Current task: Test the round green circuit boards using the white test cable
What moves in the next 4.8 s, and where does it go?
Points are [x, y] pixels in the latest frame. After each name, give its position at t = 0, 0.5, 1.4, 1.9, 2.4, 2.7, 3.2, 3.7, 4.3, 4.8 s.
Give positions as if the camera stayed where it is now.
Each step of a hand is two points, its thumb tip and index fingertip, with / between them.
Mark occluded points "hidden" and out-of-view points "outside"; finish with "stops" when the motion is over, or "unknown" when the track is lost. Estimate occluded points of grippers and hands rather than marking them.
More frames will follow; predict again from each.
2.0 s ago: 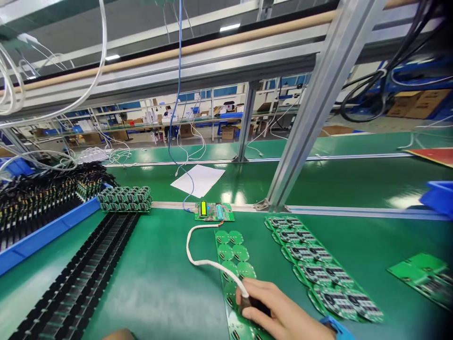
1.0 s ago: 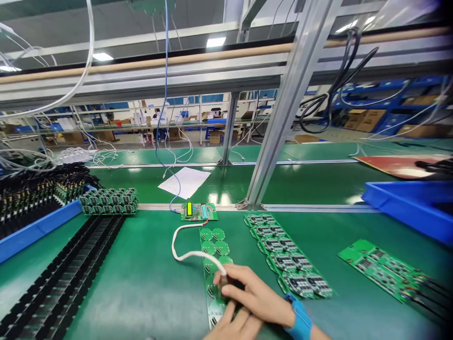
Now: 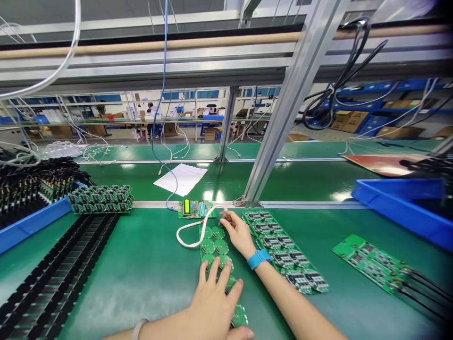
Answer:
white test cable with probe: [198, 244] [194, 246] [194, 247] [194, 248] [195, 247] [195, 246] [195, 246] [197, 250] [195, 250] [192, 250]
left hand: [255, 339]/[243, 281] [251, 334]/[241, 280] [245, 316]/[238, 276] [252, 331]/[240, 276] stops
right hand: [222, 219]/[220, 216] [221, 220]/[217, 218] [220, 220]/[217, 219] [220, 221]/[217, 219] [221, 221]/[217, 219] [221, 221]/[217, 219] [221, 221]/[218, 219] [226, 226]/[225, 224] [226, 230]/[225, 230] [224, 232]/[223, 234]

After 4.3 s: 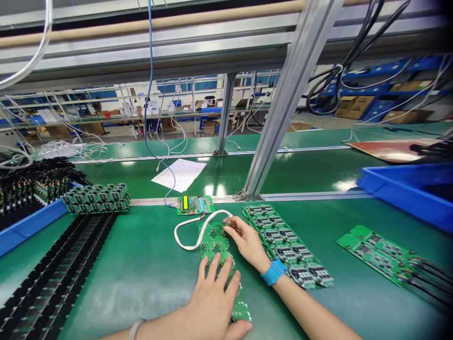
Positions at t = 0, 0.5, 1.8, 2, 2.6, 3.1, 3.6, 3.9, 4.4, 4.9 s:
white test cable with probe: [194, 247] [190, 248] [190, 247] [188, 244] [187, 244] [187, 244] [187, 245] [188, 243] [186, 242] [183, 243]
right hand: [225, 225]/[224, 225] [223, 228]/[222, 230] [223, 228]/[221, 228] [223, 228]/[220, 227] [221, 229]/[219, 228] [221, 229]/[219, 228] [221, 229]/[219, 228] [223, 230]/[221, 228] [221, 236]/[219, 235] [220, 239]/[220, 241]

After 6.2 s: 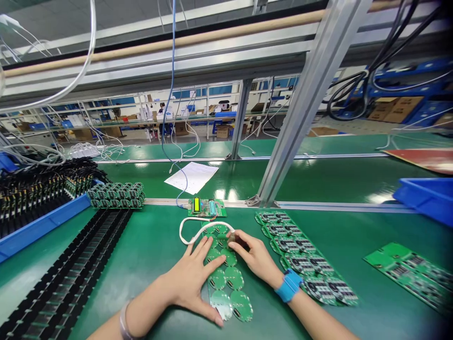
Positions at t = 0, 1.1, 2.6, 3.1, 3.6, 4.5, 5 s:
right hand: [230, 240]/[228, 241] [229, 240]/[227, 239] [233, 256]/[236, 255] [232, 259]/[236, 260] [231, 258]/[238, 261] [228, 254]/[234, 259] [227, 253]/[234, 259]

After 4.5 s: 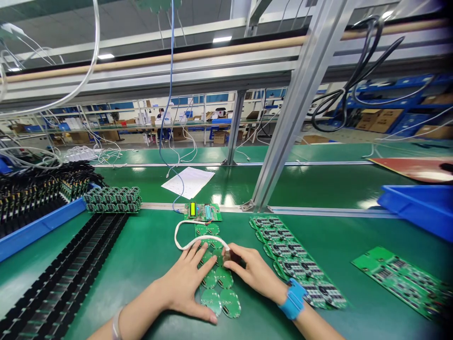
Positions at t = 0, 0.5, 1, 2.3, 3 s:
right hand: [223, 259]/[229, 264] [222, 259]/[229, 264] [222, 260]/[230, 265] [233, 284]/[234, 278] [233, 285]/[233, 281]

